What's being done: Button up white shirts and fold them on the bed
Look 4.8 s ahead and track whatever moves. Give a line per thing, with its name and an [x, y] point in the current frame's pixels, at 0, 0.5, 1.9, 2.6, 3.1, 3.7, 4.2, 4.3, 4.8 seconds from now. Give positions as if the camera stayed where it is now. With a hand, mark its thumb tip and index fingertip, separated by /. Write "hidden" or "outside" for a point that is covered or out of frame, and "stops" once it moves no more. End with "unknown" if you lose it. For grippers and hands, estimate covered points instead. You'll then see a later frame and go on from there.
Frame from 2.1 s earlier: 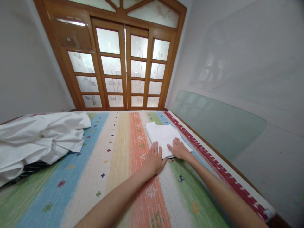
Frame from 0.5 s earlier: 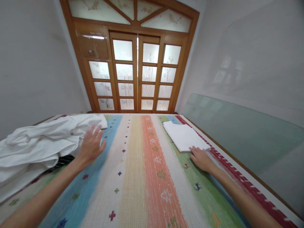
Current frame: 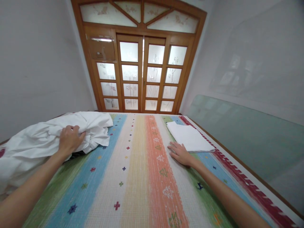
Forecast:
white button-up shirt: [69, 132] [82, 133] [139, 147] [140, 152] [139, 151] [140, 143] [145, 143] [145, 143] [147, 145]
left hand: [84, 133]/[78, 132] [119, 128]/[116, 126] [117, 138]/[113, 135] [120, 150]/[117, 144] [117, 146]/[113, 140] [113, 120]/[114, 116] [114, 120]/[107, 121] [113, 120]/[106, 120] [111, 121]/[107, 123]
right hand: [171, 153]/[167, 148] [150, 147]/[147, 141] [173, 168]/[178, 167] [144, 140]/[141, 134] [148, 138]/[150, 138] [167, 116]/[171, 115] [175, 110]/[177, 111] [176, 111]/[179, 113] [184, 119]/[187, 122]

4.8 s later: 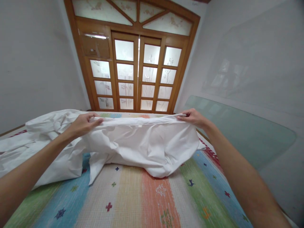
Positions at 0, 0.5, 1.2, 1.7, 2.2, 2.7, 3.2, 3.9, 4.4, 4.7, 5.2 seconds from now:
white button-up shirt: [140, 144] [139, 149] [129, 154] [134, 148] [137, 154] [137, 151] [140, 152] [141, 150] [140, 150] [141, 151] [143, 151]
left hand: [103, 120]/[99, 122] [103, 133]/[98, 138] [92, 117]/[92, 118] [134, 122]/[132, 116] [136, 139]/[136, 134] [136, 134]/[135, 130] [140, 135]/[145, 133] [140, 135]/[143, 135] [142, 134]/[141, 135] [142, 135]/[142, 135] [143, 137]/[143, 136]
right hand: [177, 118]/[179, 121] [181, 140]/[175, 137] [189, 128]/[187, 131] [150, 120]/[148, 120] [144, 142]/[144, 135] [143, 136]/[142, 130] [145, 135]/[147, 132] [169, 149]/[167, 143] [164, 159]/[163, 152] [176, 152]/[175, 151] [176, 145]/[174, 142]

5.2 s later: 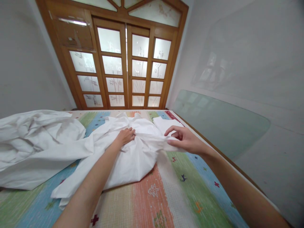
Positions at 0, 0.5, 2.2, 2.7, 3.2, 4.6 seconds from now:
white button-up shirt: [133, 151] [131, 148] [123, 145] [124, 149] [127, 164] [123, 164]
left hand: [134, 135]/[133, 134] [130, 131]/[130, 131] [98, 148]/[104, 141] [72, 143]/[81, 150] [82, 154]/[80, 149] [128, 217]/[125, 217]
right hand: [167, 144]/[165, 139] [162, 174]/[155, 147] [153, 138]/[151, 141] [182, 126]/[182, 123] [180, 167]/[171, 157] [161, 179]/[146, 164]

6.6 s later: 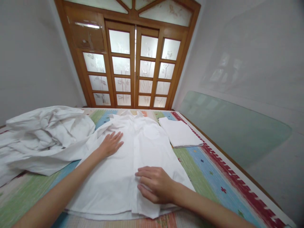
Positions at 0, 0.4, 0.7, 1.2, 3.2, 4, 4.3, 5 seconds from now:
white button-up shirt: [133, 157] [131, 162] [129, 162] [131, 159] [134, 160] [132, 168] [132, 171] [131, 171]
left hand: [122, 142]/[124, 135] [120, 151]/[114, 140] [116, 159]/[109, 149] [87, 144]/[82, 141] [136, 139]/[134, 134] [104, 172]/[107, 159] [86, 171]/[83, 159] [90, 186]/[91, 182]
right hand: [140, 190]/[139, 188] [129, 152]/[131, 142] [129, 154]/[130, 143] [104, 179]/[102, 167] outside [167, 170]/[166, 159] [180, 164]/[182, 153] [180, 165]/[180, 162]

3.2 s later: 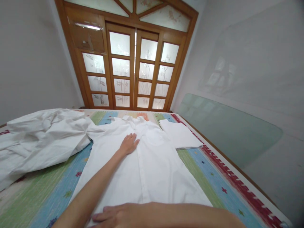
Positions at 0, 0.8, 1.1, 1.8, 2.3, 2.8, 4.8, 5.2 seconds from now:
white button-up shirt: [138, 161] [136, 170] [136, 172] [136, 173] [135, 173] [136, 173] [138, 159] [139, 159]
left hand: [138, 140]/[136, 136] [108, 174]/[110, 161] [91, 173]/[87, 161] [96, 189]/[96, 184] [94, 188]/[92, 193] [89, 194]/[87, 179] [139, 140]/[138, 135] [138, 140]/[137, 133]
right hand: outside [171, 171]/[169, 160] [183, 165]/[184, 154] [183, 166]/[182, 163] [180, 171]/[183, 173] [186, 175]/[186, 168] [154, 199]/[145, 195] [161, 138]/[158, 133]

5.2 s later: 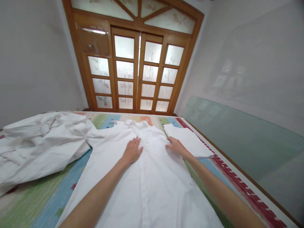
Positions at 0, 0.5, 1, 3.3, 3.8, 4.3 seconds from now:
left hand: [141, 147]/[140, 139] [142, 147]/[145, 144] [142, 146]/[140, 140] [130, 128]/[129, 126] [133, 134]/[138, 130] [128, 128]/[126, 125]
right hand: [166, 145]/[163, 139] [156, 142]/[154, 142] [151, 142]/[155, 137] [161, 135]/[158, 133] [157, 145]/[155, 147] [159, 142]/[157, 140]

